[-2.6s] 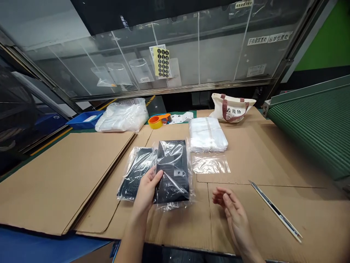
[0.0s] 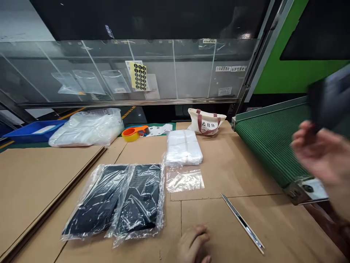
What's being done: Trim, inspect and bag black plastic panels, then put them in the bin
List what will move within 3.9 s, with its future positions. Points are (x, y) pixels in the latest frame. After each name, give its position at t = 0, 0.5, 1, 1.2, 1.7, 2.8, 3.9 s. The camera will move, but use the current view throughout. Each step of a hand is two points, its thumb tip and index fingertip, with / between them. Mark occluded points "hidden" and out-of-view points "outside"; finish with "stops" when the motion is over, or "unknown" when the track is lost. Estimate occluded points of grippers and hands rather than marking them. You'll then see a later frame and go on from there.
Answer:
black slotted plastic panel: (306, 160) (195, 206) (190, 235) (189, 234) (185, 249) (188, 229) (176, 232)
left hand: (208, 258)/(208, 237) (168, 211)/(174, 204) (145, 216)/(159, 226) (157, 242)/(157, 202) (138, 206)/(153, 218) (106, 229)/(148, 188) (126, 224)/(144, 197)

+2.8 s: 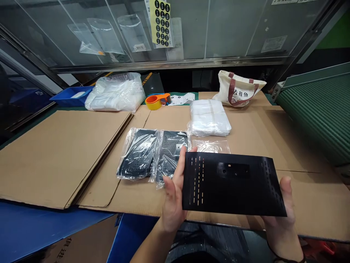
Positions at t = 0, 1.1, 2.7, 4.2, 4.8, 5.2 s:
black slotted plastic panel: (231, 183) (212, 185) hidden (237, 183) (235, 181) (233, 168)
clear plastic bag: (211, 146) (211, 146) (214, 144) (212, 144) (210, 146) (227, 155)
left hand: (162, 170)/(185, 147) (174, 170)/(180, 154) (207, 151)/(210, 153) (212, 147)/(210, 149) (219, 156)/(218, 162) (237, 179)/(236, 183)
right hand: (286, 177)/(257, 173) (250, 193)/(241, 179) unknown

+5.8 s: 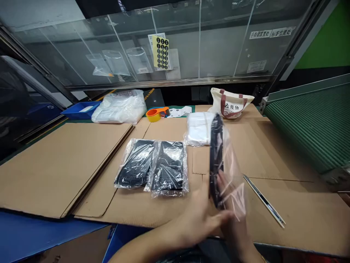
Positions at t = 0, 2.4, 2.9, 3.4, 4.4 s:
black slotted plastic panel: (217, 161) (135, 161) stops
black slotted plastic panel: hidden outside outside (254, 170) (199, 205)
clear plastic bag: (225, 167) (134, 163) stops
silver utility knife: (265, 200) (265, 200) (265, 200) (265, 200) (224, 178)
right hand: (215, 198)/(215, 180) outside outside (269, 176)/(270, 179) (224, 180)/(216, 176)

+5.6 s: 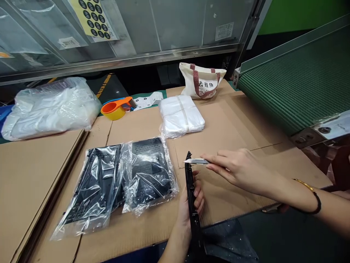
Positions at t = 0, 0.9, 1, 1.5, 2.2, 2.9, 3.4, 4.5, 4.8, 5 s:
black slotted plastic panel: (192, 206) (191, 206) (192, 206) (214, 186) (219, 168) (223, 170) (225, 170) (222, 175) stops
silver utility knife: (203, 161) (202, 173) (204, 175) (233, 162) hidden hidden hidden hidden hidden hidden
left hand: (191, 180)/(197, 173) (192, 180)/(198, 184) (191, 180)/(198, 186) (197, 179)/(193, 172) (191, 181)/(177, 161) (200, 187)/(179, 163) (188, 187)/(181, 162) (192, 181)/(180, 169) (191, 184)/(178, 171) (191, 185)/(178, 171)
right hand: (209, 164)/(202, 160) (210, 175)/(200, 167) (212, 175)/(200, 169) (235, 163)/(231, 159) (251, 158)/(237, 160) (262, 160)/(243, 158) (264, 159)/(244, 159) (246, 187)/(270, 157) (245, 185)/(263, 156) (243, 182)/(256, 156)

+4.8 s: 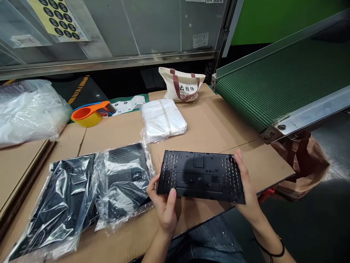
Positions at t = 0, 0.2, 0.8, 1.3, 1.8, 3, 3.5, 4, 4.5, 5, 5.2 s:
black slotted plastic panel: (201, 176) (201, 175) (203, 177) (203, 178) (203, 177) (203, 178) (203, 178) (214, 183) (214, 159) (230, 162) (226, 161)
right hand: (222, 183)/(236, 155) (221, 181)/(231, 155) (223, 183)/(232, 156) (223, 188)/(234, 158) (223, 188)/(232, 159) (224, 186)/(231, 160) (223, 185)/(230, 159) (228, 192)/(220, 184) (240, 175)/(228, 174) (245, 179)/(237, 177) (242, 178)/(235, 175)

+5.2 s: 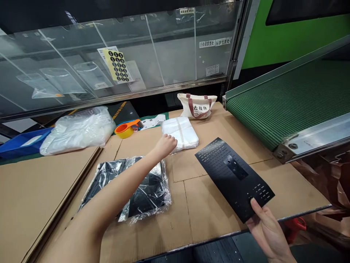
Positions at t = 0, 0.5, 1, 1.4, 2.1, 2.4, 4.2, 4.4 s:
black slotted plastic panel: (234, 177) (211, 158) (193, 157) (199, 154) (199, 186) (201, 184) (202, 166) (171, 171)
clear plastic bag: hidden (174, 140) (173, 140) (174, 137) (171, 145) (178, 150) (206, 156) (178, 170)
left hand: (171, 144)/(174, 148) (179, 142)/(177, 141) (179, 139)/(178, 140) (168, 134)/(167, 133) (181, 154)/(179, 160) (183, 155)/(184, 158) (202, 224)/(196, 217) (177, 204)/(182, 192)
right hand: (250, 196)/(244, 193) (213, 176)/(212, 176) (198, 170)/(197, 172) (203, 167)/(202, 168) (211, 196)/(207, 193) (209, 201)/(207, 195) (199, 193)/(199, 179) (195, 196)/(182, 184)

